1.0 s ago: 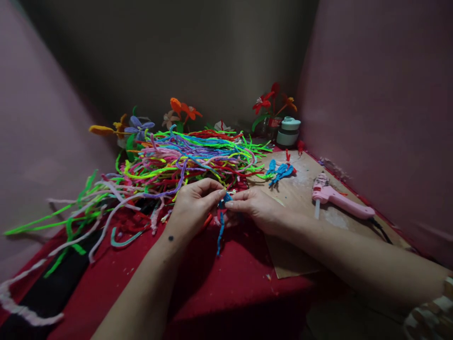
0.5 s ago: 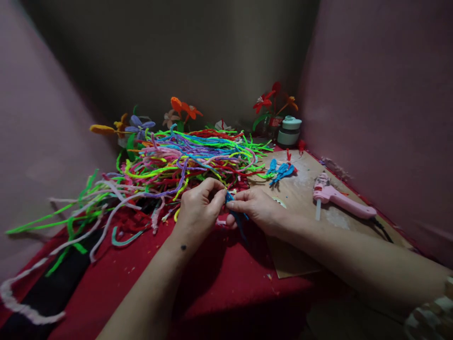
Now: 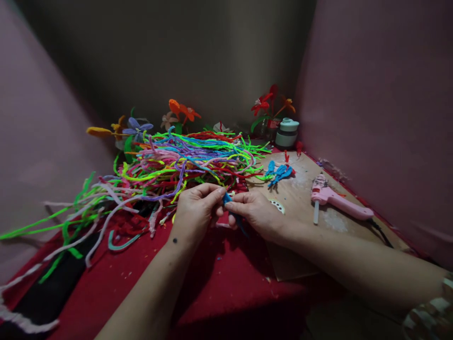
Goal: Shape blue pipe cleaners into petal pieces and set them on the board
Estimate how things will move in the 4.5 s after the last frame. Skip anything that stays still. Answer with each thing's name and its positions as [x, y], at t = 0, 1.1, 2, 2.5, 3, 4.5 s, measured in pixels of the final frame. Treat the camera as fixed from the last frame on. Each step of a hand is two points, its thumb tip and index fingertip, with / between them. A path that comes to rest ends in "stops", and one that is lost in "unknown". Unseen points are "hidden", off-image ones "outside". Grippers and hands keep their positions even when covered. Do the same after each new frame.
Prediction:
blue pipe cleaner petal: [227, 200] [226, 204] [234, 190] [240, 189] [245, 185] [245, 187]
left hand: [226, 189]/[225, 194] [229, 197]/[225, 201] [238, 203]/[231, 208] [243, 204]/[235, 210] [241, 217]/[241, 206] [226, 214]/[229, 209]
right hand: [225, 206]/[228, 222] [226, 208]/[225, 220] [231, 194]/[234, 195] [233, 190]/[239, 195] [239, 185]/[246, 186] unknown

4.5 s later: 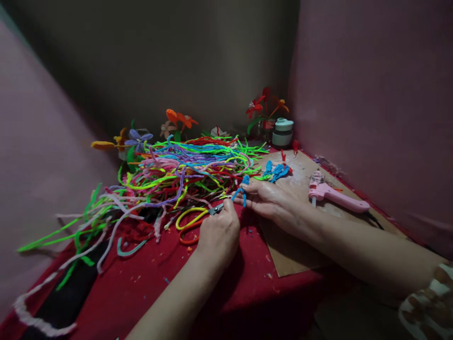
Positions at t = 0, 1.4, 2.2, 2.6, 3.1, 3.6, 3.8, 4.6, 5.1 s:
blue pipe cleaner petal: [243, 188] [235, 189] [230, 195] [231, 195] [235, 188] [234, 189] [234, 190] [233, 197] [235, 196]
left hand: [227, 216]/[229, 211] [228, 203]/[233, 202] [229, 205]/[228, 209] [228, 206]/[227, 209] [228, 201]/[228, 200] [227, 205]/[226, 206] [227, 206]/[224, 208] [230, 210]/[233, 216] [229, 209]/[233, 195]

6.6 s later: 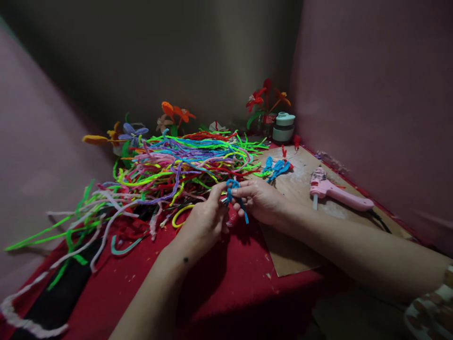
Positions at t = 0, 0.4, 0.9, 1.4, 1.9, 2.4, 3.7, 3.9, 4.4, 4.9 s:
blue pipe cleaner petal: [233, 187] [234, 188] [231, 191] [230, 190] [221, 187] [222, 190] [225, 189] [222, 188] [229, 195] [229, 197]
left hand: [227, 207]/[231, 188] [228, 214]/[231, 200] [225, 223]/[231, 218] [232, 202]/[229, 212] [223, 197]/[218, 198] [223, 199]/[220, 200] [226, 198]/[225, 196] [225, 197]/[222, 198] [229, 206]/[223, 205] [223, 208]/[223, 209]
right hand: [232, 196]/[232, 195] [232, 192]/[235, 192] [228, 192]/[232, 194] [226, 194]/[233, 199] [222, 207]/[227, 211] [225, 197]/[225, 195] [225, 195]/[231, 199] [226, 193]/[229, 194] [225, 192]/[232, 198] [225, 192]/[233, 197]

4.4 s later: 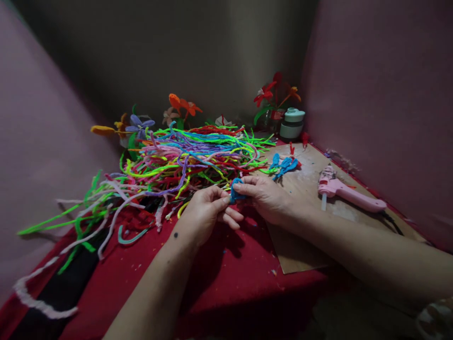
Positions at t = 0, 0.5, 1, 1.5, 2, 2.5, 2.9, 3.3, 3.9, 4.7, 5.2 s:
blue pipe cleaner petal: [236, 190] [235, 192] [235, 192] [229, 188] [230, 200] [229, 206] [227, 201] [227, 198] [229, 191] [244, 176] [237, 180]
left hand: [235, 201]/[229, 200] [229, 202]/[229, 203] [237, 206]/[234, 213] [233, 203]/[229, 210] [231, 196]/[232, 191] [230, 198]/[229, 201] [227, 192]/[224, 198] [232, 192]/[230, 197] [229, 179]/[226, 188] [257, 204]/[253, 208] [222, 183]/[222, 184]
right hand: [232, 187]/[238, 192] [232, 186]/[239, 192] [231, 190]/[239, 195] [230, 202]/[230, 200] [229, 209]/[234, 212] [228, 208]/[236, 215] [227, 207]/[237, 216] [229, 204]/[236, 212] [228, 194]/[234, 204] [240, 178]/[247, 182] [235, 183]/[241, 194]

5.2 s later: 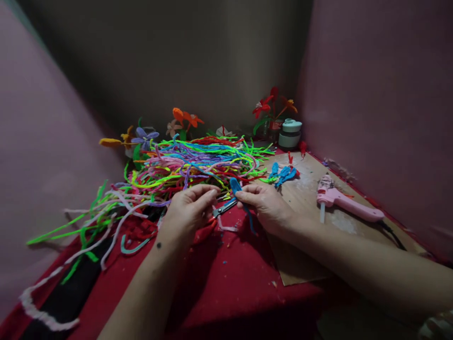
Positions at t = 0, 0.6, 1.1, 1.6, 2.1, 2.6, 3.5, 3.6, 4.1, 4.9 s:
blue pipe cleaner petal: [237, 191] [232, 201] [229, 206] [227, 209] [228, 207] [228, 209] [231, 212] [230, 214] [234, 201] [233, 203]
left hand: [223, 194]/[223, 194] [231, 196]/[228, 194] [228, 198]/[227, 201] [226, 198]/[225, 200] [228, 198]/[223, 200] [229, 200]/[226, 202] [235, 203]/[232, 210] [233, 201]/[229, 209] [232, 207]/[227, 217] [229, 204]/[223, 215]
right hand: [235, 194]/[241, 204] [231, 207]/[236, 214] [228, 210]/[234, 219] [230, 211]/[229, 216] [229, 214]/[229, 218] [227, 218]/[233, 226] [230, 220]/[238, 228] [229, 221]/[237, 230] [231, 207]/[236, 215] [235, 194]/[231, 202]

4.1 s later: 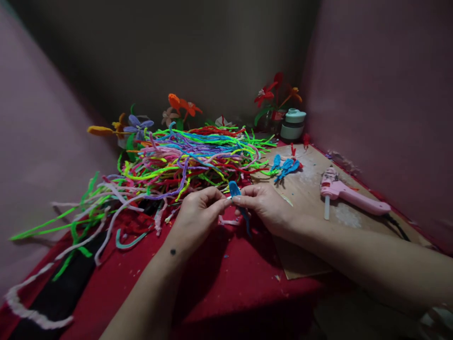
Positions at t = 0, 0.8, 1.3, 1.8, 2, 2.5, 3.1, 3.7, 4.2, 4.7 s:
left hand: [234, 200]/[228, 210] [231, 197]/[224, 208] [239, 197]/[234, 201] [236, 200]/[233, 206] [234, 199]/[230, 208] [234, 198]/[233, 199] [240, 201]/[238, 202] [236, 196]/[235, 200] [233, 193]/[229, 190] [228, 192]/[227, 194]
right hand: [232, 199]/[238, 208] [237, 185]/[233, 194] [235, 195]/[235, 197] [234, 190]/[236, 195] [233, 190]/[238, 196] [235, 190]/[240, 199] [235, 188]/[239, 199] [234, 192]/[235, 202] [230, 195]/[233, 206] [232, 198]/[235, 203]

